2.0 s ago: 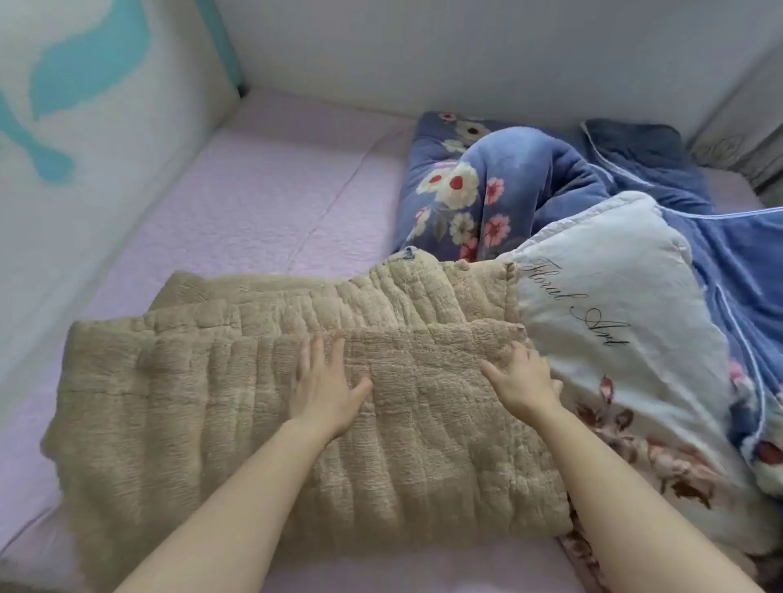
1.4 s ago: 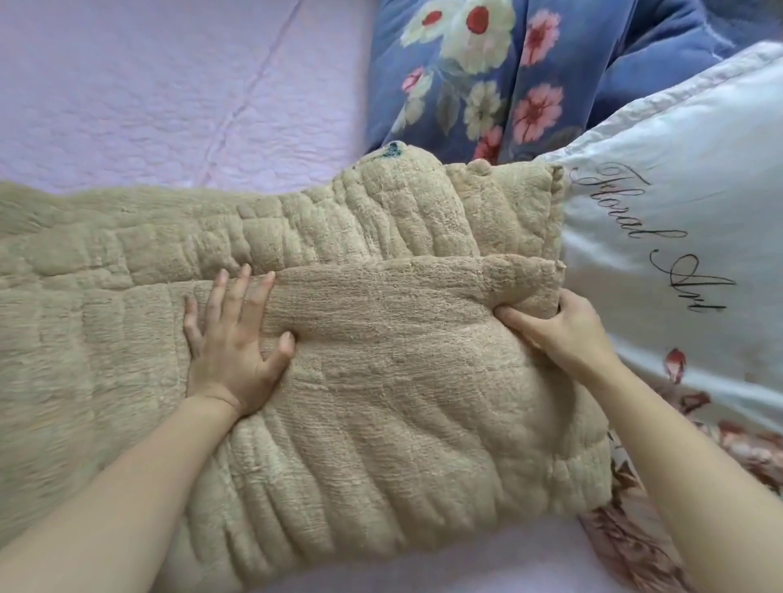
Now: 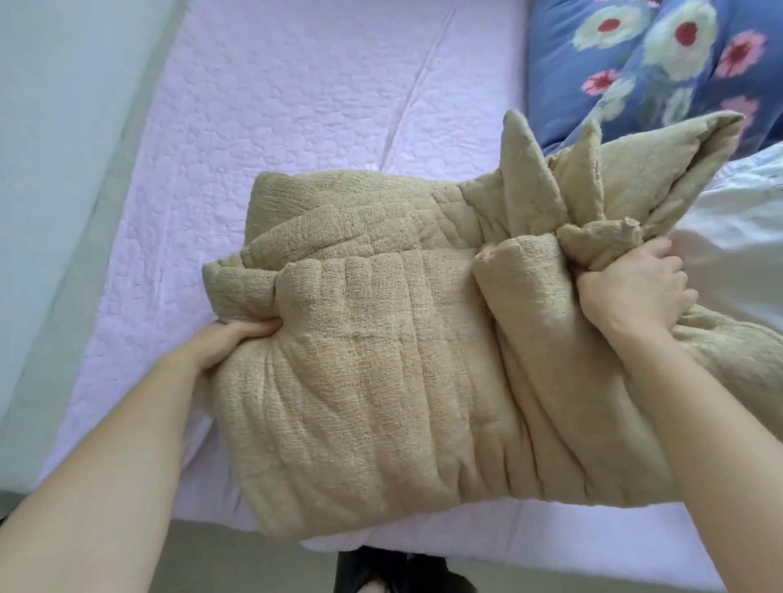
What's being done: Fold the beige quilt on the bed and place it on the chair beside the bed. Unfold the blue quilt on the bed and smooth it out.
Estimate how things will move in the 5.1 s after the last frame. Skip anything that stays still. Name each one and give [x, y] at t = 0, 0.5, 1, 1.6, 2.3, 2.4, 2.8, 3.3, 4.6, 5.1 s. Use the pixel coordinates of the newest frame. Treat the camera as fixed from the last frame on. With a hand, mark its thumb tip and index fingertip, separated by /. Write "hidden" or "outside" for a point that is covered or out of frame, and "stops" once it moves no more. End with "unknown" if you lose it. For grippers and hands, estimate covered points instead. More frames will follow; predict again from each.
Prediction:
beige quilt: [459, 336] [489, 403] hidden hidden hidden hidden hidden outside hidden hidden
left hand: [288, 331]/[277, 323] [296, 384]/[256, 371] outside unknown
right hand: [592, 271]/[661, 254] [621, 340]/[664, 336] outside unknown

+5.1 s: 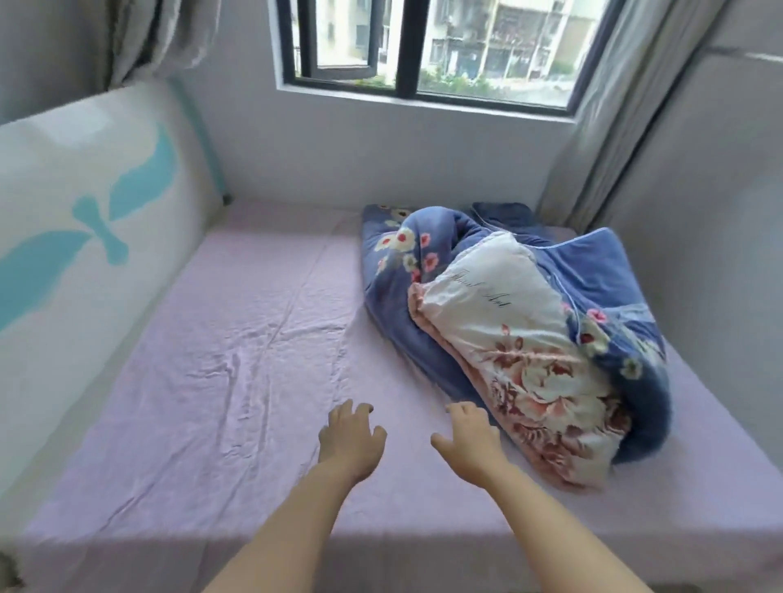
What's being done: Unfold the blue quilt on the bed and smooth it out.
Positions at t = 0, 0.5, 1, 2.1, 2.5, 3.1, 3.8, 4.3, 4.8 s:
blue floral quilt: [538, 263] [538, 263] [538, 263] [538, 263] [469, 317] [472, 319] [466, 339] [465, 311] [435, 326]
white pillow with pink flowers: [520, 355] [520, 355] [493, 329] [558, 280] [552, 280] [531, 295] stops
left hand: [377, 422]/[369, 404] [469, 322]/[465, 318] [485, 318]/[470, 347] [476, 335]/[469, 331] [484, 377]/[470, 349] [480, 359]/[470, 357] [442, 365]/[439, 364] [439, 333]/[443, 331] [314, 369]/[315, 368]
right hand: [434, 430]/[448, 403] [525, 334]/[538, 325] [521, 310]/[552, 294] [530, 333]/[530, 297] [551, 304]/[542, 280] [498, 372]/[490, 338] [463, 379]/[487, 363] [445, 380]/[454, 382] [432, 430]/[424, 386]

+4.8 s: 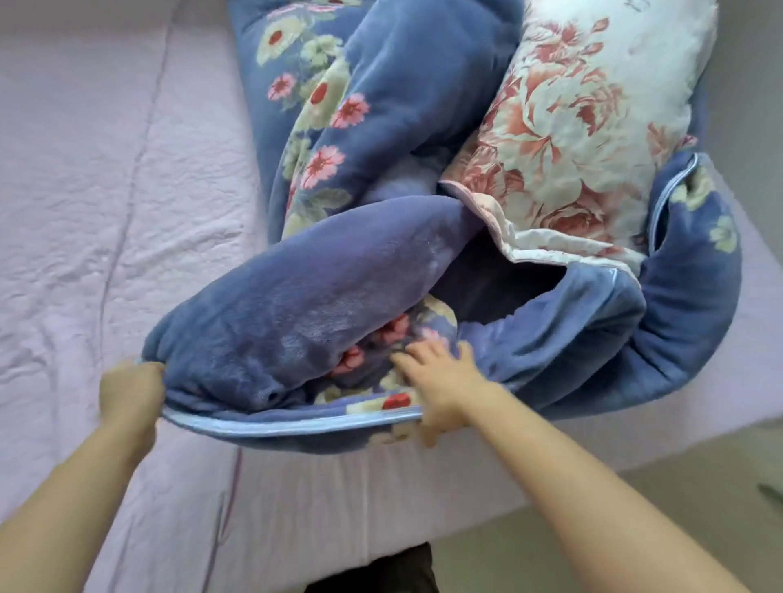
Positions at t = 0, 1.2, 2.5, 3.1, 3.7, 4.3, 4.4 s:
blue floral quilt: [410, 245] [433, 299] outside [52, 386] [98, 485] [59, 433] [59, 433]
left hand: [174, 377]/[178, 371] [408, 370]/[430, 327] outside outside/[66, 552] outside outside outside
right hand: [425, 439]/[398, 350] [456, 348]/[446, 353] outside [227, 517]/[224, 442] outside [58, 481]/[71, 469] [16, 451]/[33, 433]

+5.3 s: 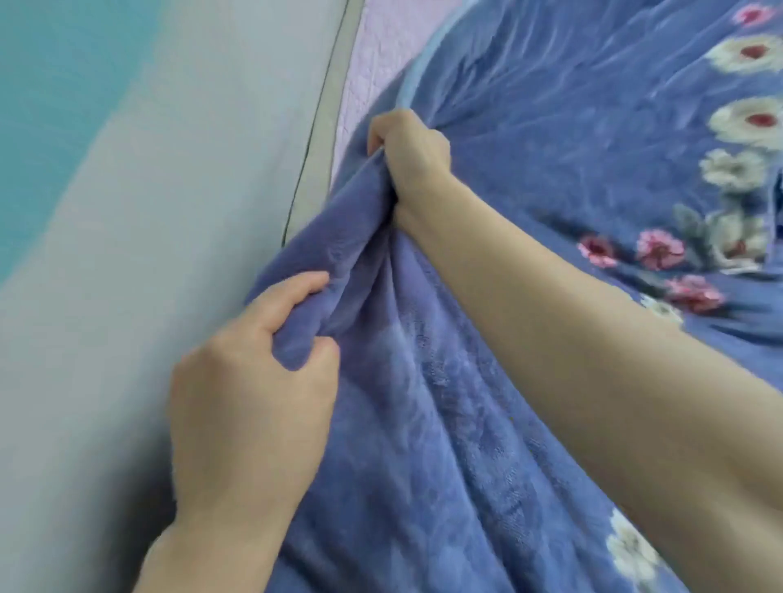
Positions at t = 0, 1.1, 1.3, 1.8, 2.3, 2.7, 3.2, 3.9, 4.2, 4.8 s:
blue floral quilt: [551, 208] [594, 504] [584, 514] [595, 523] [636, 528] [713, 517] outside outside outside outside
left hand: [316, 339]/[322, 274] outside outside outside outside outside outside outside outside outside
right hand: [377, 154]/[379, 156] outside outside outside outside outside outside outside outside outside

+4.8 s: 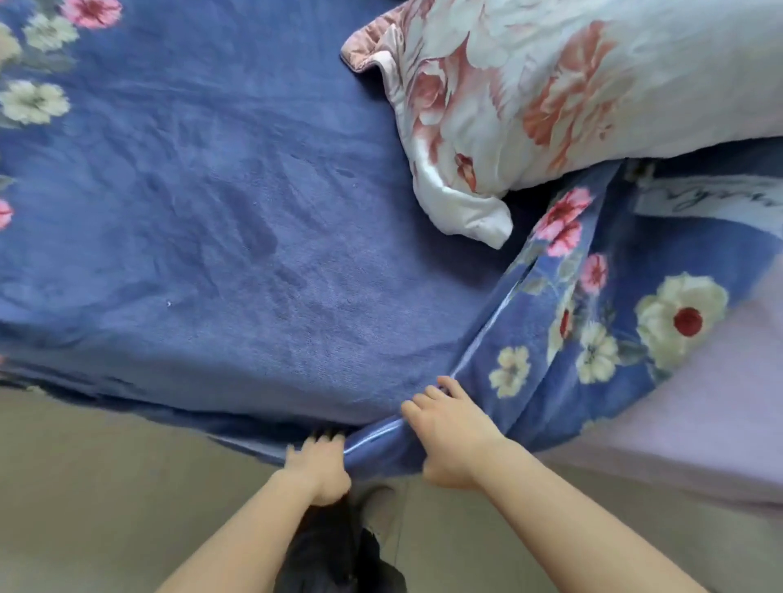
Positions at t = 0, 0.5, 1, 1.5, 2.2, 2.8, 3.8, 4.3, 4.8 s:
blue floral quilt: [306, 245] [406, 203] [563, 164] [550, 202] [683, 329] [736, 343] [743, 345] [722, 353] [398, 256]
white pillow with pink flowers: [575, 92] [575, 92] outside [455, 53] stops
left hand: [339, 475]/[340, 445] [579, 206]/[570, 196] [638, 197]/[618, 200] [714, 236]/[697, 221] outside [730, 440]/[754, 447] outside outside outside
right hand: [433, 451]/[419, 425] [692, 142]/[710, 148] outside [681, 146]/[623, 118] outside outside outside outside outside

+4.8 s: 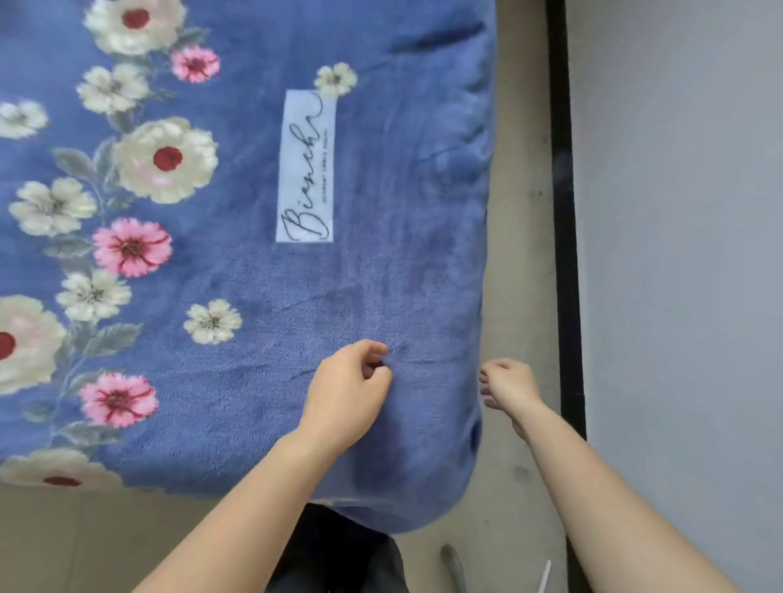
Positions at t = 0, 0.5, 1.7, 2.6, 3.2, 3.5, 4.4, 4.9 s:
blue floral quilt: [251, 245] [251, 245] [251, 245] outside outside outside outside outside
left hand: [379, 366]/[389, 348] [369, 187]/[338, 142] outside outside outside outside outside outside
right hand: [484, 374]/[479, 375] [441, 156]/[441, 152] outside outside outside outside outside outside

